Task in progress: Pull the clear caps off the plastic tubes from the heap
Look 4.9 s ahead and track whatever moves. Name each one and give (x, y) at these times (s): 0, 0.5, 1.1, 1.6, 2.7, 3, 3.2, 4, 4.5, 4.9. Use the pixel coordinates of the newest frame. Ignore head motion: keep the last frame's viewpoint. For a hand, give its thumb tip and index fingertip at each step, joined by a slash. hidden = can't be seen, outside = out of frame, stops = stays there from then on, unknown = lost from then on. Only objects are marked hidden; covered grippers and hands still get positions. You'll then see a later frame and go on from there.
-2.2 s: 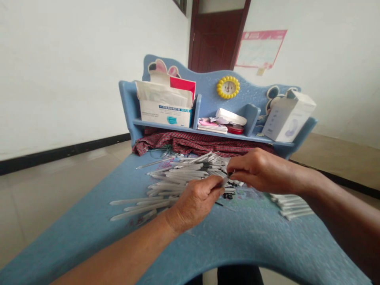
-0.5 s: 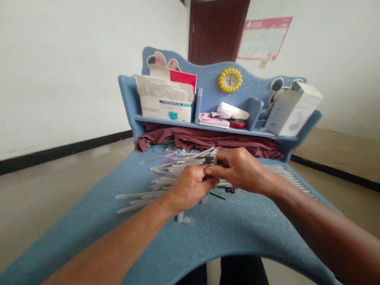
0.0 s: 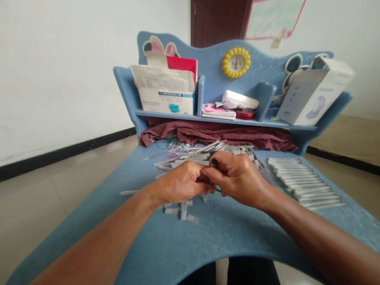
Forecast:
translucent plastic pen tube: (209, 179) (205, 175) (227, 174) (234, 184) (314, 202) (325, 203) (336, 204) stops
translucent plastic pen tube: hidden hidden hidden hidden hidden hidden hidden (222, 179) (223, 171) (221, 172)
left hand: (211, 191)/(217, 194) (209, 187)/(218, 191) (219, 183)/(220, 184) (226, 195)/(226, 191) (219, 183)/(217, 178) (216, 181)/(215, 178) (213, 178)/(212, 176) (211, 176)/(212, 176) (217, 174)/(222, 167) (216, 178)/(220, 178)
right hand: (208, 171)/(214, 177) (205, 167)/(212, 175) (241, 150)/(242, 156) (253, 180)/(244, 172) (336, 198)/(328, 200) (279, 194)/(275, 195) (247, 185)/(247, 182) (244, 185)/(244, 186) (245, 179)/(246, 184) (235, 186)/(238, 192)

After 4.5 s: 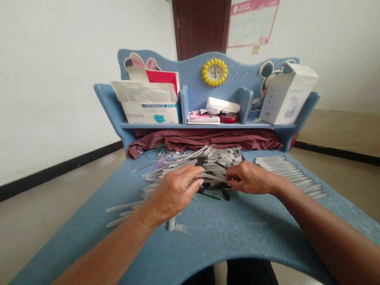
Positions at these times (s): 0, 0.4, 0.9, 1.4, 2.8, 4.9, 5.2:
translucent plastic pen tube: (209, 177) (207, 178) (191, 166) (182, 165) (192, 162) (208, 185) (207, 183)
left hand: (202, 181)/(207, 173) (202, 185)/(207, 185) (194, 172)/(198, 162) (185, 176)/(192, 174) (196, 170)/(197, 169) unknown
right hand: (232, 183)/(233, 188) (220, 191)/(224, 196) (218, 197)/(220, 199) (235, 183)/(237, 189) (233, 198)/(232, 199) (226, 189)/(225, 191) (222, 178)/(220, 184)

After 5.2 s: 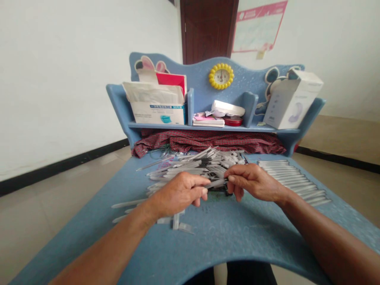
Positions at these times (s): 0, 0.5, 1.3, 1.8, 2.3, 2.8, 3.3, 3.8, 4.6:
translucent plastic pen tube: (212, 184) (211, 184) (212, 183) (212, 184) (212, 185) (212, 186) (212, 185) (213, 183) (186, 165)
left hand: (206, 191)/(214, 194) (206, 192)/(212, 195) (206, 193)/(213, 196) (206, 193)/(213, 196) (206, 194)/(211, 200) (206, 195)/(213, 198) (205, 195)/(212, 199) (210, 187)/(214, 190) (192, 165)/(190, 164)
right hand: (228, 179)/(225, 185) (225, 181)/(225, 188) (225, 184)/(226, 182) (225, 180)/(234, 192) (225, 186)/(231, 192) (225, 188)/(228, 190) (224, 189)/(232, 195) (223, 183)/(234, 194) (209, 221)/(215, 222)

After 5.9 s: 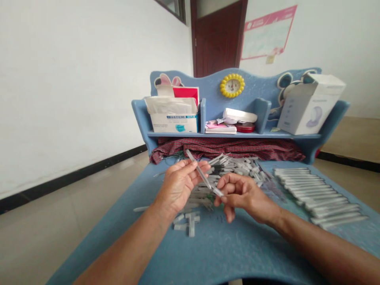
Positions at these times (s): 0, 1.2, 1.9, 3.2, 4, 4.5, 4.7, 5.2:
translucent plastic pen tube: (203, 173) (204, 172) (208, 175) (231, 182) (311, 183) hidden hidden hidden
left hand: (198, 165)/(197, 163) (204, 165)/(199, 162) (207, 172)/(203, 172) (224, 178)/(221, 188) (223, 191)/(220, 193) (203, 196)/(202, 199) (196, 200)/(198, 204) (202, 204)/(202, 206)
right hand: (221, 201)/(220, 189) (217, 198)/(218, 187) (219, 190)/(222, 187) (240, 186)/(235, 187) (319, 183)/(310, 185) (275, 196)/(275, 199) (242, 215)/(244, 217) (238, 194)/(237, 197)

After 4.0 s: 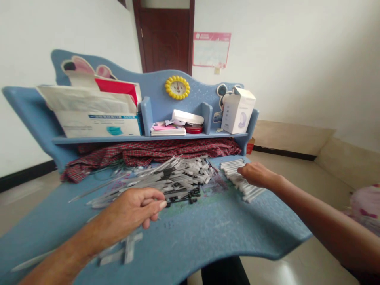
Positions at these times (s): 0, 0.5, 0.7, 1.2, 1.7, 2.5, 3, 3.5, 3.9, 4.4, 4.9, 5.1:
translucent plastic pen tube: hidden hidden hidden hidden hidden (132, 177) (143, 183) (147, 189) (153, 198) (158, 202) (132, 194) (134, 196)
small black end plug: hidden hidden hidden hidden hidden hidden (149, 235) (149, 235) (149, 235) (149, 235) (156, 214) (159, 206)
left hand: (167, 203)/(166, 205) (139, 217)/(141, 221) (132, 225)/(135, 229) (144, 226)/(144, 228) (148, 218)/(146, 222) (135, 178)/(135, 178) (141, 190)/(148, 187) (147, 195)/(152, 192) (152, 202)/(156, 203) (157, 202)/(161, 206) (140, 179)/(141, 178) (143, 180)/(145, 181)
right hand: (247, 173)/(243, 176) (218, 193)/(219, 195) (187, 222)/(190, 223) (187, 200)/(187, 204) (185, 205)/(187, 205) (184, 201)/(186, 204) (184, 187)/(188, 190) (184, 188)/(188, 191) (187, 190)/(187, 195) (180, 195)/(177, 197) (149, 259)/(155, 258) (154, 251)/(155, 257)

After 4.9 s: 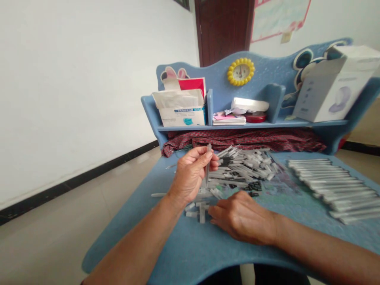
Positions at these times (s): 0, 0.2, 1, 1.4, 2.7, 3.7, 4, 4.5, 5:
translucent plastic pen tube: (207, 166) (208, 168) (225, 168) (229, 170) (229, 175) (228, 180) stops
small black end plug: (233, 187) (235, 181) (243, 159) (241, 161) (238, 170) (234, 178) (234, 179) hidden hidden
left hand: (213, 155)/(213, 155) (215, 157)/(215, 158) (229, 170)/(228, 168) (232, 175)/(231, 172) (234, 180)/(233, 182) (230, 187)/(230, 192) (228, 187)/(230, 191) stops
right hand: (217, 219)/(221, 220) (220, 215)/(221, 220) (241, 159)/(237, 164) (241, 162)/(234, 164) (238, 173)/(237, 178) (234, 179)/(242, 189) (234, 181)/(238, 187) (233, 180)/(242, 192) (233, 183)/(238, 187)

